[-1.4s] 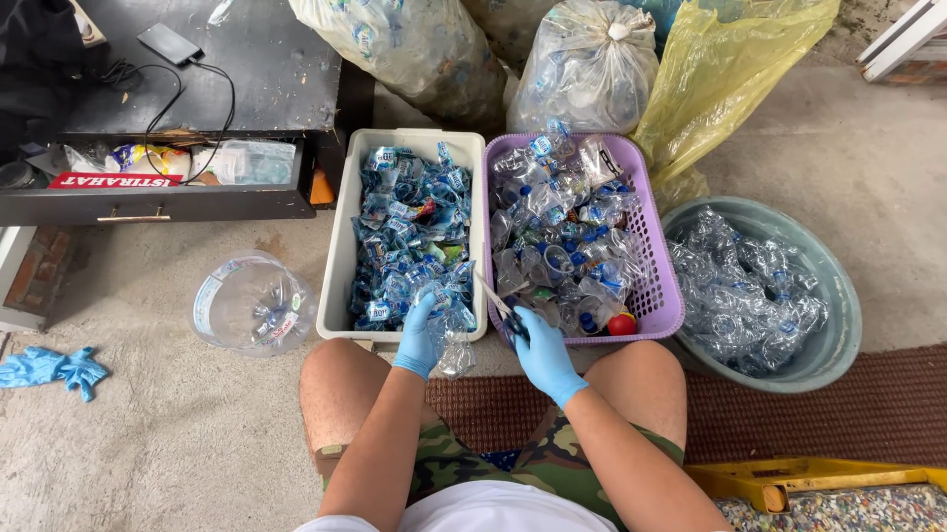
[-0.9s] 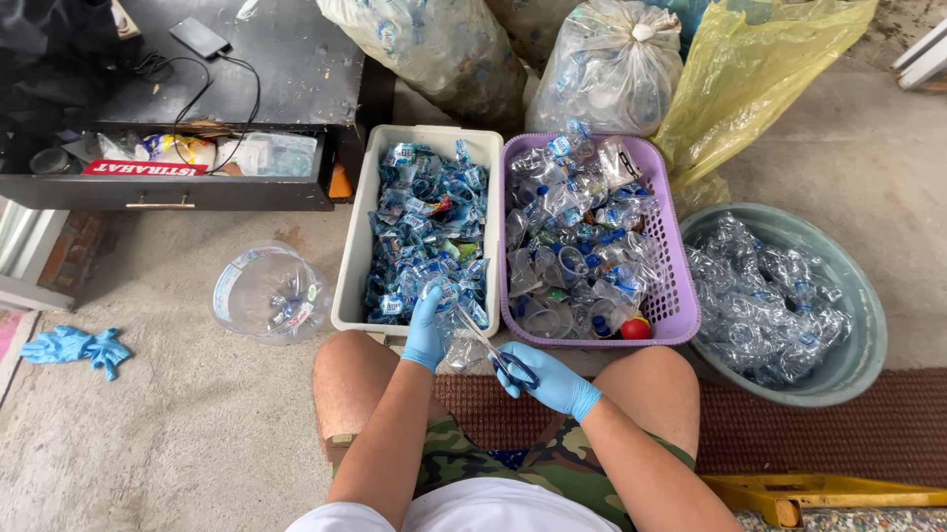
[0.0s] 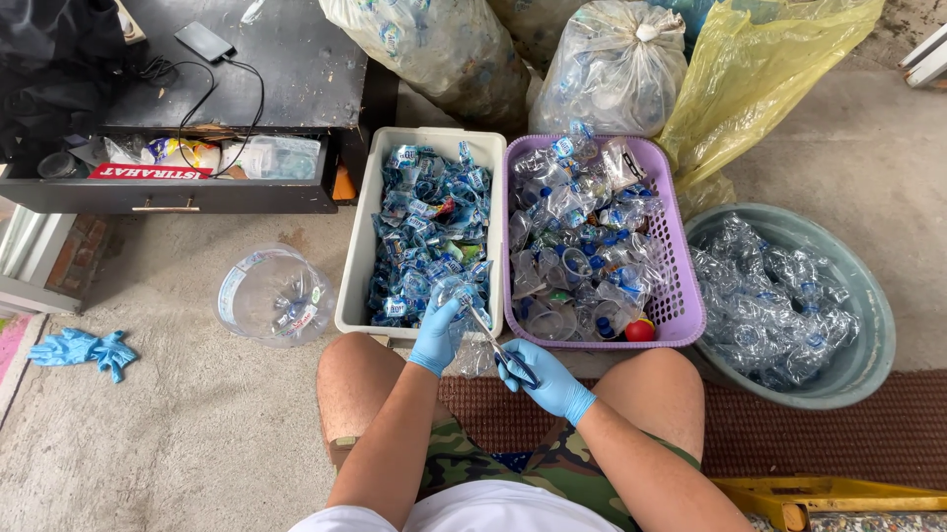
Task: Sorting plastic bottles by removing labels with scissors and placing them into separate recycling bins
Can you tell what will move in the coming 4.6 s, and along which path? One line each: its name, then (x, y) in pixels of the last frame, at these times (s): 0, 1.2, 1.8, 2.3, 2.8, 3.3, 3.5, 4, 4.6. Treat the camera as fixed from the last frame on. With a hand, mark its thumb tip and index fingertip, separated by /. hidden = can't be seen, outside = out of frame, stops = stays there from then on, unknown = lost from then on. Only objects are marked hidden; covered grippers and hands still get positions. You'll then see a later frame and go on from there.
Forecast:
blue-handled scissors: (499, 350) (522, 307) (515, 306) hidden hidden hidden hidden (520, 310) (520, 310)
crumpled clear plastic bottle: (463, 324) (466, 323) (471, 319) (507, 306) (514, 302) (526, 300) (530, 297) (652, 273) (775, 306)
left hand: (461, 294)/(448, 277) (456, 297)/(452, 281) (466, 290)/(454, 277) (492, 307)/(484, 299) (487, 305)/(483, 305) (449, 297)/(408, 279) (483, 312)/(472, 298) (498, 330)/(484, 324) (505, 336)/(486, 323)
right hand: (502, 362)/(498, 355) (529, 328)/(533, 308) (499, 338)/(506, 314) (515, 338)/(532, 301) (517, 332)/(536, 299) (521, 328)/(542, 301) (527, 324)/(548, 299) (647, 279)/(661, 273) (806, 306)/(803, 315)

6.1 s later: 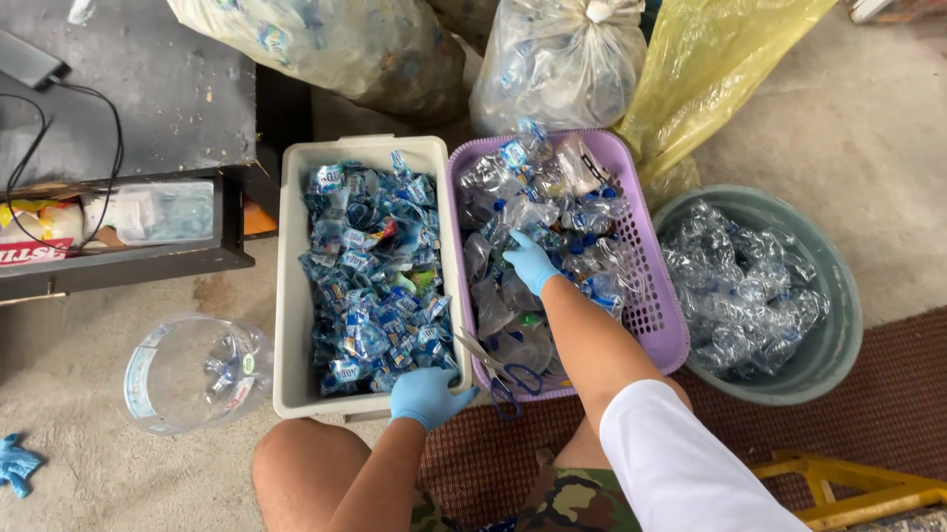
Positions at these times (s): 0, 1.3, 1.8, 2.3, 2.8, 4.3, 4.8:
crushed clear bottle with blue label: (530, 216) (539, 336) (506, 407) (509, 420) (512, 419) (491, 421) (445, 398)
left hand: (474, 391)/(452, 396) (479, 402)/(460, 383) (475, 416)/(479, 382) (520, 440)/(513, 399) (522, 445)/(520, 429) (483, 402)/(465, 367) (441, 379)/(416, 358)
right hand: (503, 250)/(511, 231) (591, 338)/(582, 326) (555, 369)/(535, 366) (493, 420)/(496, 385) (514, 374)/(520, 367) (490, 406)/(494, 389) (504, 390)/(511, 376)

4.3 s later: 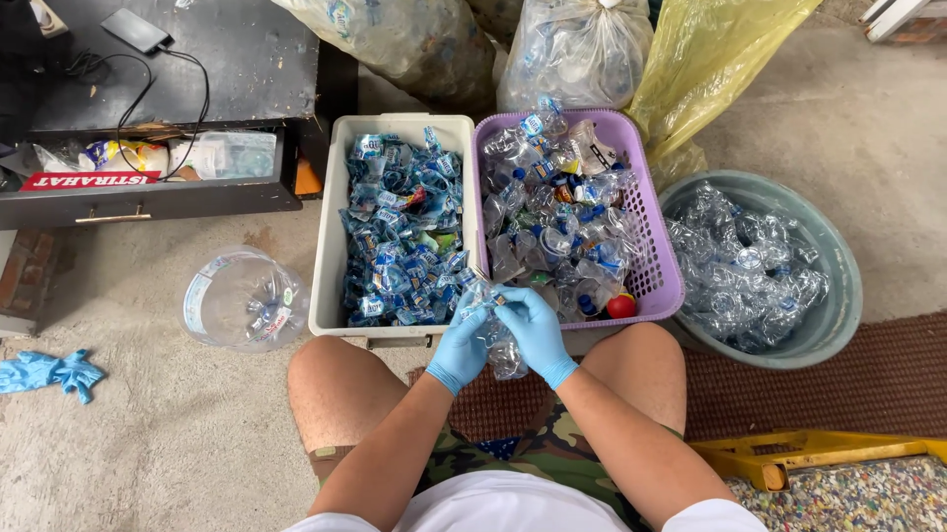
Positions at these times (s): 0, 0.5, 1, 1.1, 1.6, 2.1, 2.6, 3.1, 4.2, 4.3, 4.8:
blue-handled scissors: hidden (503, 298) (500, 305) (499, 298) (478, 334) stops
crushed clear bottle with blue label: (494, 325) (456, 313) (446, 309) (444, 307) stops
left hand: (489, 305)/(475, 284) (454, 292)/(433, 281) (441, 285)/(418, 280) (433, 283)/(413, 280) (407, 284)/(401, 279) (425, 280)/(414, 274) (426, 280)/(407, 273) (434, 281)/(413, 270) (421, 289)/(409, 273) (426, 287)/(414, 275) (435, 296)/(423, 274)
right hand: (494, 308)/(498, 296) (509, 314)/(516, 305) (515, 326)/(518, 315) (515, 322)/(520, 303) (489, 337)/(484, 345) (487, 333)/(483, 340) (479, 340)/(481, 344) (483, 336)/(483, 339) stops

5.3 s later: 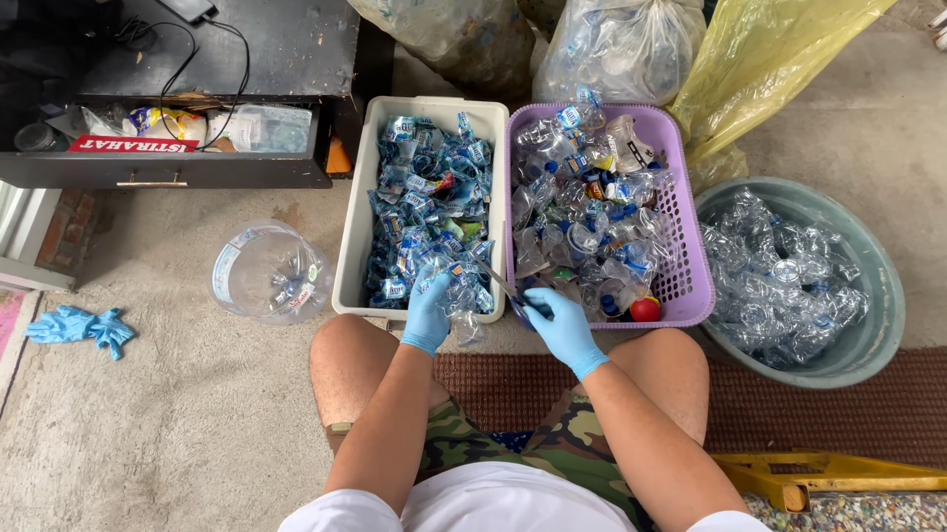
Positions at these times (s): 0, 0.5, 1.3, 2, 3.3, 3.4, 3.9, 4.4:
crushed clear bottle with blue label: (462, 300) (462, 297) (478, 295) (496, 290) (533, 262) (549, 255) (710, 238) (827, 246)
left hand: (446, 274)/(433, 263) (438, 273)/(429, 262) (461, 268)/(461, 254) (471, 279)/(472, 277) (522, 314)/(504, 275) (524, 317)/(502, 274) stops
right hand: (525, 306)/(526, 291) (528, 308)/(531, 297) (473, 337)/(499, 288) (524, 300)/(509, 282) (554, 275)/(549, 262) (571, 266)/(565, 253) (728, 258)/(727, 249) (832, 252)/(825, 272)

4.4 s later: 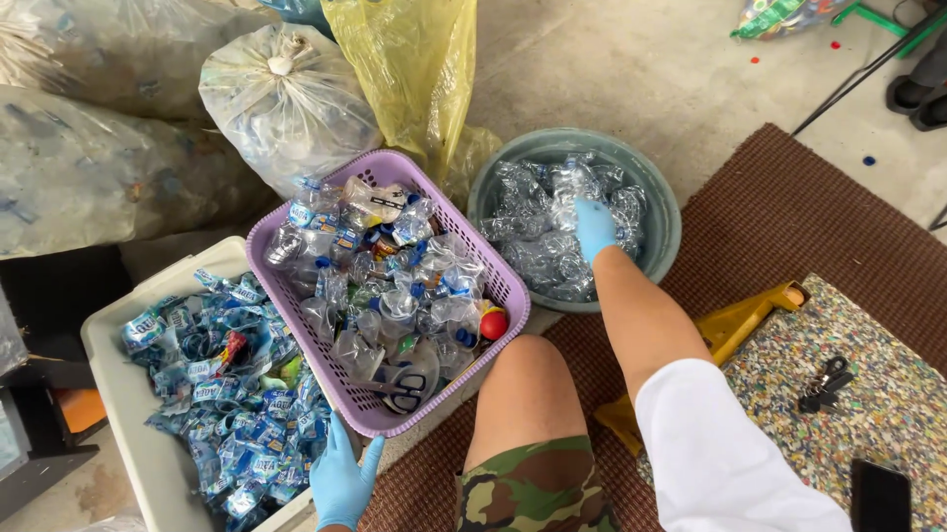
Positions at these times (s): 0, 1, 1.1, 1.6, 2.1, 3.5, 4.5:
blue-handled scissors: (391, 389) (391, 389) (391, 389) (391, 389) (391, 389) (391, 389) (382, 410)
clear bottle with blue label: (308, 207) (308, 207) (308, 207) (306, 208) (311, 208) (326, 433) (330, 472)
left hand: (380, 437)/(332, 410) (373, 446)/(321, 410) (368, 443)/(321, 410) (358, 447)/(318, 412) (355, 452)/(316, 414) (301, 450)/(308, 443) (280, 495)/(293, 467)
right hand: (581, 198)/(586, 219) (391, 290)/(390, 270) (360, 292)/(363, 270) (276, 254)/(280, 225) (269, 252)/(280, 224) (363, 404)/(356, 389) (368, 378)/(374, 371)

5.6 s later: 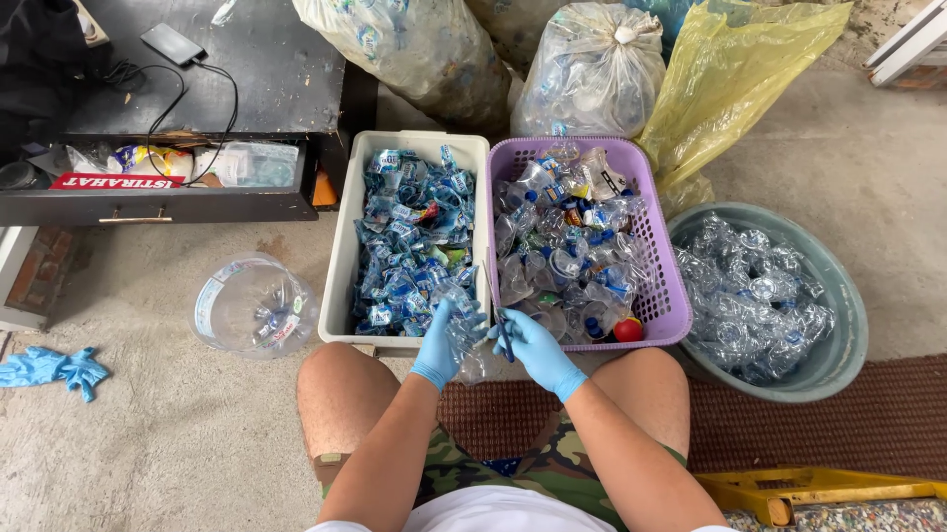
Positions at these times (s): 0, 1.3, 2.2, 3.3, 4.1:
blue-handled scissors: (502, 325) (494, 345) (498, 348) (503, 313) (501, 313)
left hand: (442, 294)/(472, 298) (450, 290)/(458, 292) (449, 304)/(459, 300) (441, 299)/(425, 313) (442, 306)/(437, 308)
right hand: (496, 339)/(492, 314) (491, 356)/(489, 344) (491, 354)/(493, 345) (508, 330)/(513, 315) (506, 329)/(515, 320)

